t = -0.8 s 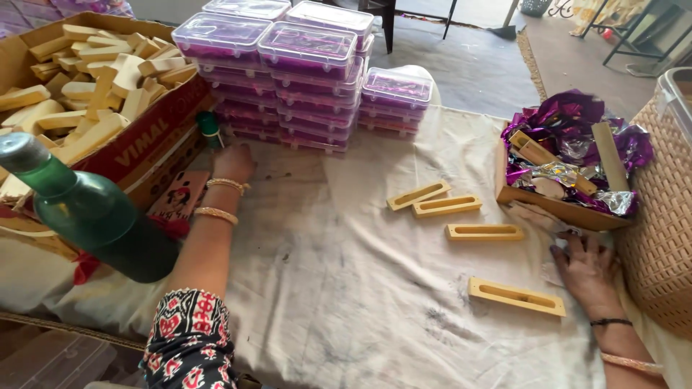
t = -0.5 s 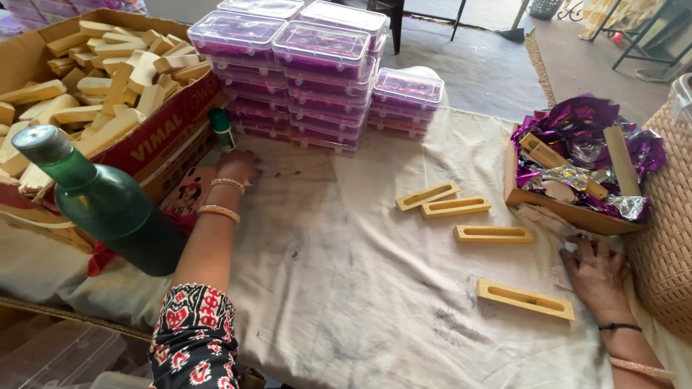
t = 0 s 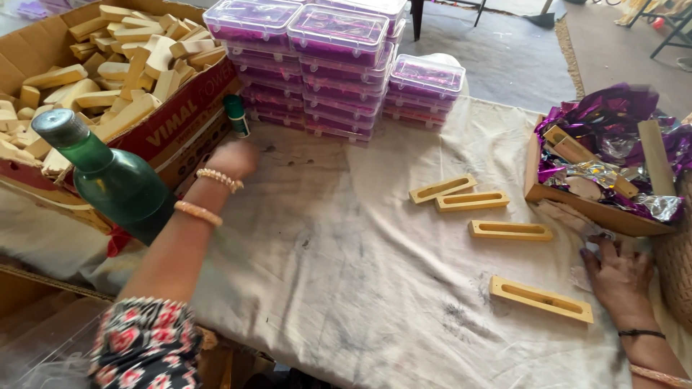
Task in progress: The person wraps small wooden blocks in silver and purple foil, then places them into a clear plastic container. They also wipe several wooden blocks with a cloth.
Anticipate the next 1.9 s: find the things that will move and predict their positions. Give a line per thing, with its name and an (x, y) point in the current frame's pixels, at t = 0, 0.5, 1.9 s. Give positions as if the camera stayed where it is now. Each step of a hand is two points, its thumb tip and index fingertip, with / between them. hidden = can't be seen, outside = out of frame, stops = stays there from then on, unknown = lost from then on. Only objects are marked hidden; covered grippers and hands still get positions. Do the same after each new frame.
small whitish wiping cloth: (578, 238) (581, 239) (564, 284)
left hand: (250, 164)/(246, 162) (241, 282)/(227, 273) (511, 234)/(518, 222)
right hand: (584, 254)/(594, 245) (585, 249)/(589, 246) (558, 231)/(559, 224)

